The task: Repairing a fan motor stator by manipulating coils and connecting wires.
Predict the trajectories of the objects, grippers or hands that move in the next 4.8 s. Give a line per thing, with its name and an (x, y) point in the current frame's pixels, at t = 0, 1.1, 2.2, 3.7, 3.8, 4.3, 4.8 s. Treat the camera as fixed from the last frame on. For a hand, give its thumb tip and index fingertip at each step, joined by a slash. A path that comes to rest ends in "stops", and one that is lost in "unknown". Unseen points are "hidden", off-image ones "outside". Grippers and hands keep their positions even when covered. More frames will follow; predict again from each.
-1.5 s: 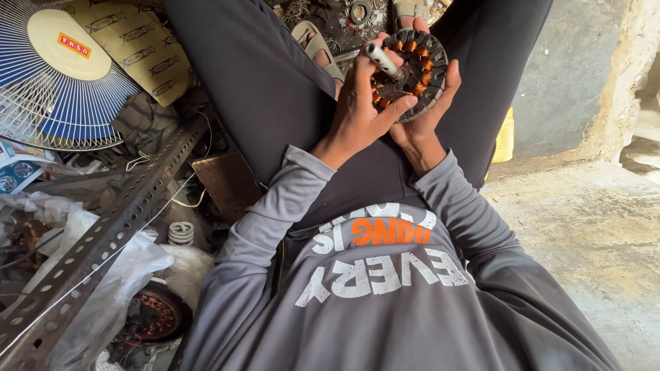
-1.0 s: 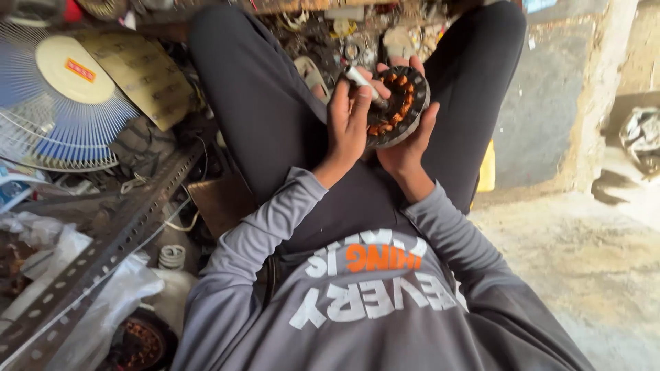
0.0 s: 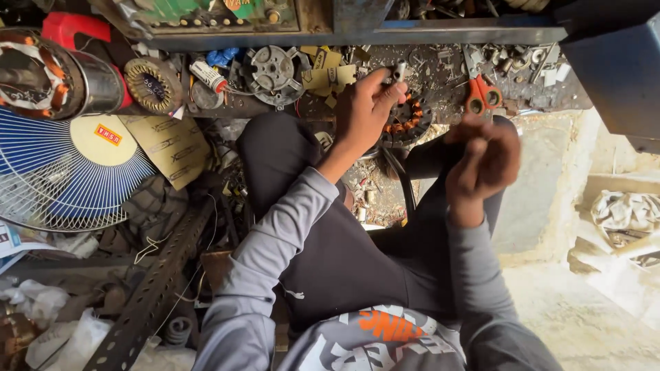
fan stator with copper coils and metal shaft: (402, 116) (402, 115) (401, 123) (405, 190) (406, 207) (405, 260) (415, 253)
small screwdriver with brown handle: (476, 129) (440, 131) (448, 132) hidden hidden hidden hidden
left hand: (404, 85)/(405, 82) (410, 86)/(407, 82) (411, 90)/(401, 88) (402, 151)/(406, 152) (398, 170)/(407, 166) (400, 209)/(414, 199) (417, 284)/(405, 231)
right hand: (476, 141)/(483, 128) (437, 137)/(442, 130) (443, 139)/(448, 129) (499, 133)/(498, 123) (473, 102)/(482, 80) (438, 305)/(421, 244) (472, 248)/(431, 239)

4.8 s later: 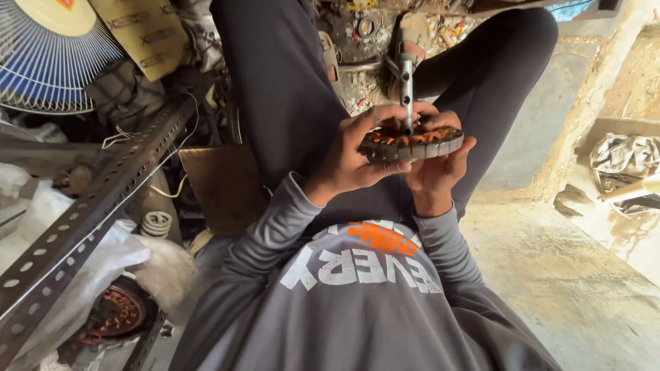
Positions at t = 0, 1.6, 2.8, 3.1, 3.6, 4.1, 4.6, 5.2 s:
fan stator with copper coils and metal shaft: (410, 142) (390, 138) (375, 123) (390, 120) (392, 111) (389, 116) (391, 127) (387, 124)
left hand: (409, 170)/(402, 112) (405, 150)/(390, 118) (369, 125)/(348, 94) (395, 135)/(383, 107) (394, 125)/(384, 99) (391, 132)/(381, 105) (392, 139)/(381, 111) (393, 140)/(382, 114)
right hand: (475, 141)/(430, 133) (412, 147)/(418, 140) (410, 128)/(413, 109) (413, 129)/(434, 99) (414, 121)/(433, 91) (411, 122)/(423, 95) (415, 127)/(423, 98) (411, 129)/(416, 101)

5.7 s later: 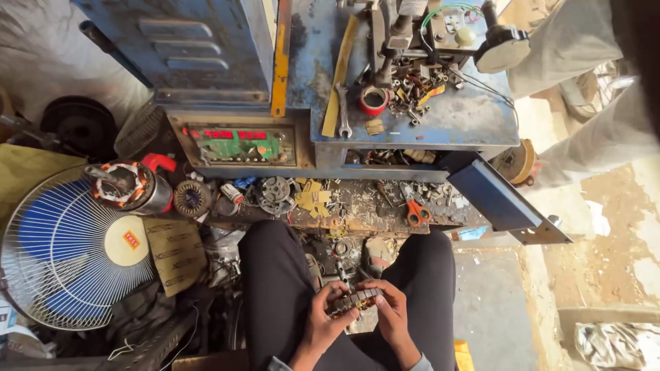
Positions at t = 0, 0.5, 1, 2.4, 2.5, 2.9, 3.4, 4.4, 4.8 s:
fan stator with copper coils and metal shaft: (354, 300) (357, 300) (355, 294) (356, 291) (355, 287) (348, 273) (344, 281) (344, 286) (350, 285)
left hand: (359, 310)/(348, 291) (363, 309)/(352, 286) (359, 306)/(349, 279) (354, 300)/(347, 269) (356, 301)/(348, 273) (357, 289)/(345, 266) (351, 292)/(338, 269) (349, 299)/(338, 277) (353, 302)/(338, 262)
right hand: (378, 297)/(367, 286) (380, 295)/(371, 284) (378, 291)/(369, 280) (378, 292)/(372, 277) (378, 289)/(371, 274) (362, 284)/(366, 285) (351, 276)/(354, 280) (358, 285)/(363, 267) (376, 270)/(356, 267)

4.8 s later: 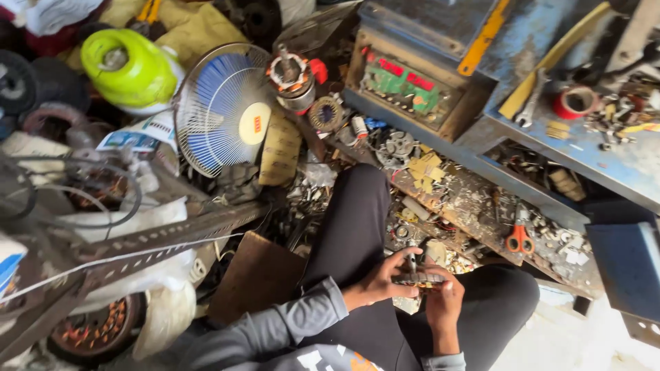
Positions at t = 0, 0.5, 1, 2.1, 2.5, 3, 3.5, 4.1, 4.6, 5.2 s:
fan stator with copper coils and metal shaft: (418, 279) (428, 280) (455, 292) (469, 297) (527, 366) (446, 337) (428, 297) (433, 294) (436, 290) (433, 298)
gray ribbed plastic spool: (322, 26) (322, 26) (322, 26) (372, 189) (391, 251) (401, 310) (414, 289) stops
left hand: (415, 296)/(420, 253) (421, 300)/(430, 257) (310, 106)/(309, 100) unknown
right hand: (450, 285)/(430, 268) (462, 283)/(455, 262) (500, 293)/(479, 275) (519, 301)/(493, 285) outside/(557, 356) (498, 361)/(492, 342) (469, 319)/(459, 309) (438, 307)/(444, 308) (429, 297)/(434, 292) (501, 224)/(508, 223)

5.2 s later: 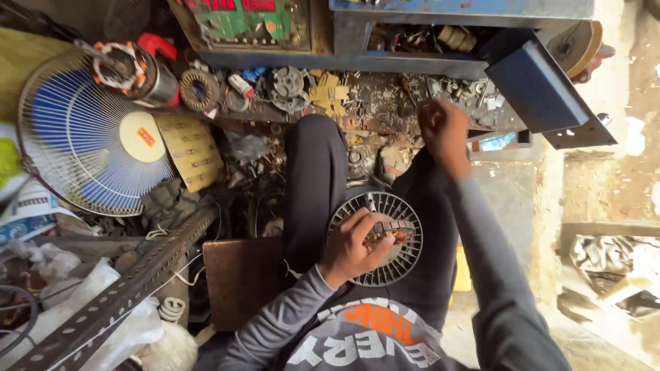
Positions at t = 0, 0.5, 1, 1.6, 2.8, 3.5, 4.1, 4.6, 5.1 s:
small screwdriver with brown handle: (408, 93) (414, 157) (422, 233) (420, 230) (413, 244) hidden hidden (429, 240) (423, 227)
left hand: (391, 236)/(384, 219) (383, 232)/(371, 218) (386, 235)/(376, 220) (382, 236)/(373, 218) (383, 234)/(375, 218) (383, 237)/(374, 217) (392, 240)/(379, 216) (388, 238)/(374, 218) (384, 235)/(373, 219)
right hand: (420, 114)/(426, 108) (427, 99)/(433, 78) (431, 235)/(434, 227) (406, 222)/(413, 222) (404, 241)/(419, 233) (394, 242)/(400, 247) (390, 236)/(388, 244) (423, 236)/(430, 239) (390, 231)/(415, 229)

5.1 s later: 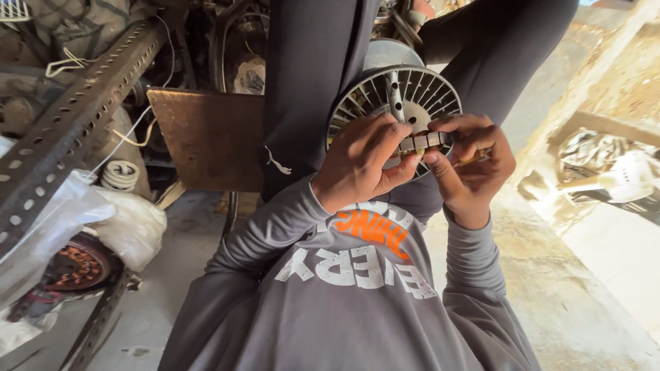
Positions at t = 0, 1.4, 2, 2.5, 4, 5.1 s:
fan stator with copper coils and metal shaft: (418, 142) (422, 160) (443, 144) (448, 153) (433, 156) (432, 190)
small screwdriver with brown handle: (476, 155) hidden hidden (504, 192) (459, 183) hidden
left hand: (419, 156)/(410, 130) (429, 195)/(424, 160) (435, 160)/(450, 133) (438, 166)/(445, 136) (430, 164)/(440, 140) (437, 181)/(435, 154)
right hand: (427, 151)/(464, 154) (435, 183)/(459, 199) (442, 156)/(451, 182) (502, 196)/(509, 189) (456, 166)/(459, 170) (487, 194)/(492, 183)

